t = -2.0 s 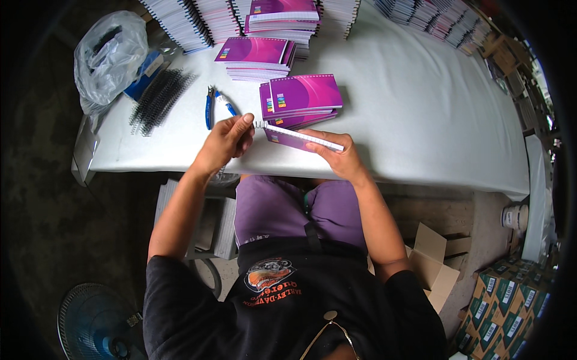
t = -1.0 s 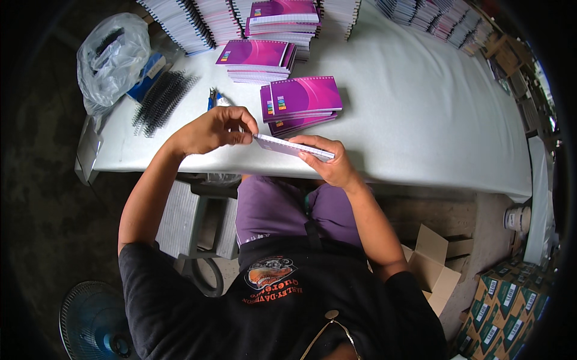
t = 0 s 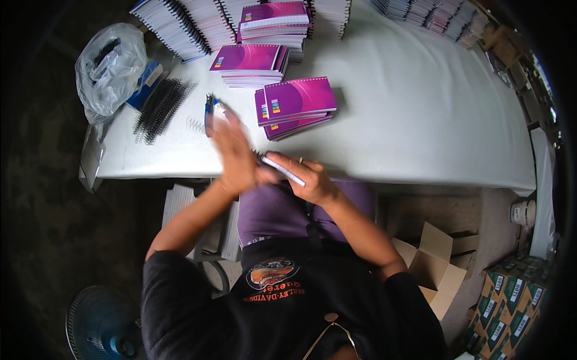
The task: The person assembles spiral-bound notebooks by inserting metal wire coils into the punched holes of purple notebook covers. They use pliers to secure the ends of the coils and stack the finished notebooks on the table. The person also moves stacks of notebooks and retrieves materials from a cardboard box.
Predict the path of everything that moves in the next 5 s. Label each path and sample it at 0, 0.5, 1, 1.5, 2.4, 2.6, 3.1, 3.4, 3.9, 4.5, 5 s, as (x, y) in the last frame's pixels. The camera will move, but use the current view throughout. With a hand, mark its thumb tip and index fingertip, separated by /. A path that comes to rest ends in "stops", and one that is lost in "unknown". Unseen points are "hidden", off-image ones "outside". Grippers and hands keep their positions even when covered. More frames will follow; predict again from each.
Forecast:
purple notebook: (281, 168) (285, 170) (287, 154) (314, 150) (374, 122) stops
purple notebook: (298, 98) (298, 98) (298, 98) (298, 98) (303, 144) (306, 143) (299, 141) (300, 142) (297, 143) (287, 158) (285, 162)
black spiral wire coil: (230, 137) (251, 147) (273, 144) (311, 145) (362, 125) stops
left hand: (278, 197)/(249, 145) (292, 205)/(277, 150) (307, 173)/(311, 148) (329, 149)/(333, 107) (180, 102)/(171, 100) (185, 96)/(178, 95) (253, 136)/(249, 145) (251, 128)/(249, 149) (253, 128)/(253, 134) (276, 182)/(249, 136) (283, 202)/(264, 153)
right hand: (286, 168)/(271, 154) (280, 174)/(279, 142) (295, 156)/(302, 120) (322, 155)/(319, 132) (310, 149)/(309, 137) (312, 149)/(307, 136) (310, 145)/(304, 130) (311, 145)/(305, 130) (307, 148)/(299, 135) (295, 161)/(288, 145) (292, 164)/(282, 149)

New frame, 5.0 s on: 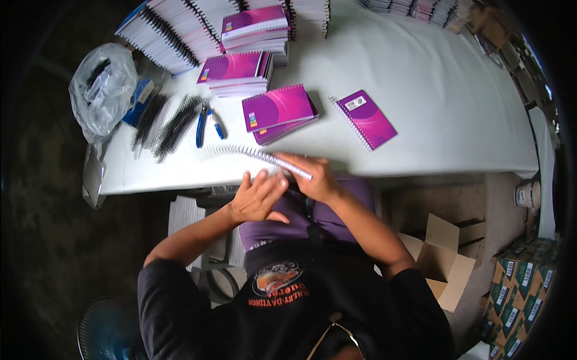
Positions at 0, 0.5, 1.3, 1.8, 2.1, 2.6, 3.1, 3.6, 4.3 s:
purple notebook: (279, 165) (289, 160) (290, 152) (333, 119) (380, 113) (376, 109) stops
purple notebook: (277, 107) (277, 107) (277, 107) (277, 107) (277, 107) (279, 104) (301, 146) stops
black spiral wire coil: (248, 151) (262, 145) (273, 143) (345, 101) (392, 103) stops
black spiral wire coil: hidden hidden hidden hidden hidden hidden hidden (165, 94) (234, 161)
left hand: (281, 204)/(258, 158) (294, 188)/(267, 142) (306, 163)/(309, 149) (336, 127)/(322, 94) (366, 117)/(374, 110) (291, 123)/(289, 103) (177, 111)/(170, 109) (171, 94)/(167, 95) (254, 122)/(255, 146)
right hand: (286, 167)/(274, 152) (281, 168)/(276, 140) (294, 159)/(294, 118) (342, 137)/(362, 104) (370, 143)/(412, 126) (370, 141)/(377, 128) (315, 147)/(307, 131) (313, 146)/(306, 131) (315, 148)/(308, 137)

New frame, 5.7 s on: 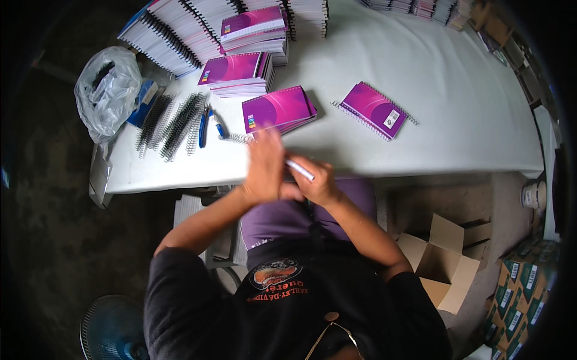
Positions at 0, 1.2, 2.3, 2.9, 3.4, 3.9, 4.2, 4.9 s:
purple notebook: (296, 168) (305, 153) (382, 108) (383, 112) stops
purple notebook: (276, 108) (276, 108) (276, 108) (276, 108) (282, 110) (293, 144) stops
black spiral wire coil: (252, 142) (277, 142) (366, 121) stops
black spiral wire coil: hidden hidden hidden hidden hidden hidden (168, 96) (230, 154)
left hand: (295, 197)/(274, 140) (310, 163)/(313, 151) (350, 115)/(352, 93) (352, 120)/(354, 110) (282, 136)/(284, 117) (184, 109)/(177, 111) (168, 94)/(169, 97) (249, 136)/(247, 150)
right hand: (292, 169)/(286, 150) (297, 159)/(312, 118) (380, 142)/(393, 117) (389, 140)/(408, 126) (360, 154)/(361, 141) (304, 149)/(296, 134) stops

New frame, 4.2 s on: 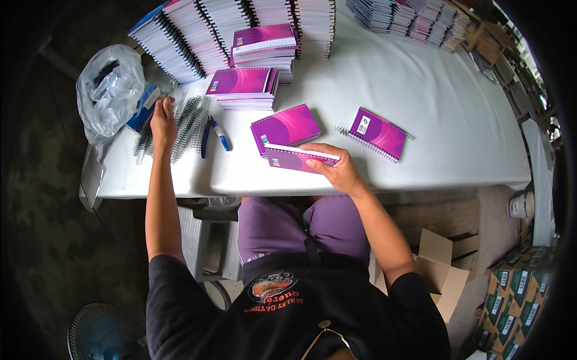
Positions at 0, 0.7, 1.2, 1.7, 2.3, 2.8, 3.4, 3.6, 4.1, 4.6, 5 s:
purple notebook: (299, 158) (298, 158) (298, 161) (295, 167) (278, 185) (288, 179) (292, 181) (279, 167) (286, 162) (297, 159) (299, 159)
black spiral wire coil: (170, 103) (233, 167) (238, 166) (241, 151) (234, 163) (244, 159) (249, 159) (255, 155) (274, 152) (276, 151) (282, 154)
left hand: (170, 101)/(170, 104) (253, 150)/(249, 164) (252, 142)/(255, 162) (271, 166)/(259, 127) (275, 204)/(244, 155) (285, 191)/(242, 133) (293, 215)/(274, 162) (297, 225)/(286, 171) (313, 191)/(312, 150) (309, 169)/(311, 157) (310, 167)/(313, 152)
right hand: (308, 163)/(303, 149) (308, 163)/(301, 148) (307, 166)/(301, 153) (300, 175)/(294, 159) (288, 187)/(281, 173) (285, 183)/(280, 167) (289, 179)/(284, 161) (288, 176)/(286, 153) (291, 170)/(303, 132) stops

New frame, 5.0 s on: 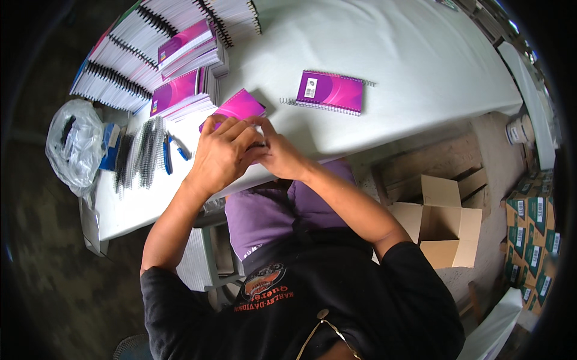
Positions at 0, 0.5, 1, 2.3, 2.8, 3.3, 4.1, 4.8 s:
purple notebook: (248, 147) (335, 73) (336, 87) stops
purple notebook: (236, 107) (236, 107) (235, 131) (239, 153) (238, 148) (242, 155) (242, 151) (242, 155)
black spiral wire coil: (230, 148) (344, 58) (344, 72) stops
black spiral wire coil: hidden hidden hidden hidden hidden (158, 138) (160, 166) (190, 168)
left hand: (261, 151)/(258, 136) (340, 90)/(328, 66) (241, 150)/(246, 132) (227, 154)/(197, 134) (229, 163)/(214, 150) (159, 136)/(152, 140) (183, 157)/(189, 158) (207, 156)/(206, 155)
right hand: (248, 155)/(248, 119) (381, 93)/(382, 86) (294, 118)/(286, 117) (250, 145)/(244, 134) (251, 152)/(252, 134) (254, 154)/(247, 145) (256, 151)/(245, 140) (256, 155)/(241, 146)

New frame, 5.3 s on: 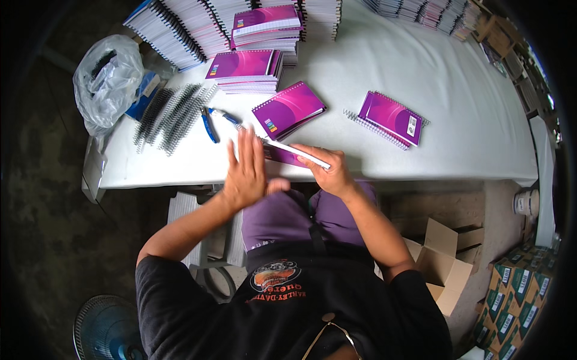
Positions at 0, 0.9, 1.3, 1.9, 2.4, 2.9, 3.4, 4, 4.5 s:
purple notebook: (293, 156) (297, 162) (304, 165) (293, 172) (290, 162) (296, 150) (299, 149) (397, 118) (387, 116)
black spiral wire coil: (242, 131) (261, 142) (258, 146) (260, 152) (267, 151) (279, 141) (283, 141) (384, 128) (375, 126)
left hand: (287, 184)/(263, 135) (297, 200)/(274, 150) (304, 169)/(282, 145) (302, 200)/(275, 134) (311, 197)/(288, 141) (315, 160)/(317, 147) (317, 159)/(320, 147) (379, 130)/(386, 111) (361, 127)/(357, 95)
right hand: (302, 161)/(295, 146) (298, 164)/(292, 147) (294, 165)/(290, 148) (291, 174)/(282, 152) (287, 170)/(282, 145) (298, 158)/(295, 153) (297, 155)/(298, 155) (408, 149)/(413, 130) (395, 146)/(413, 132)

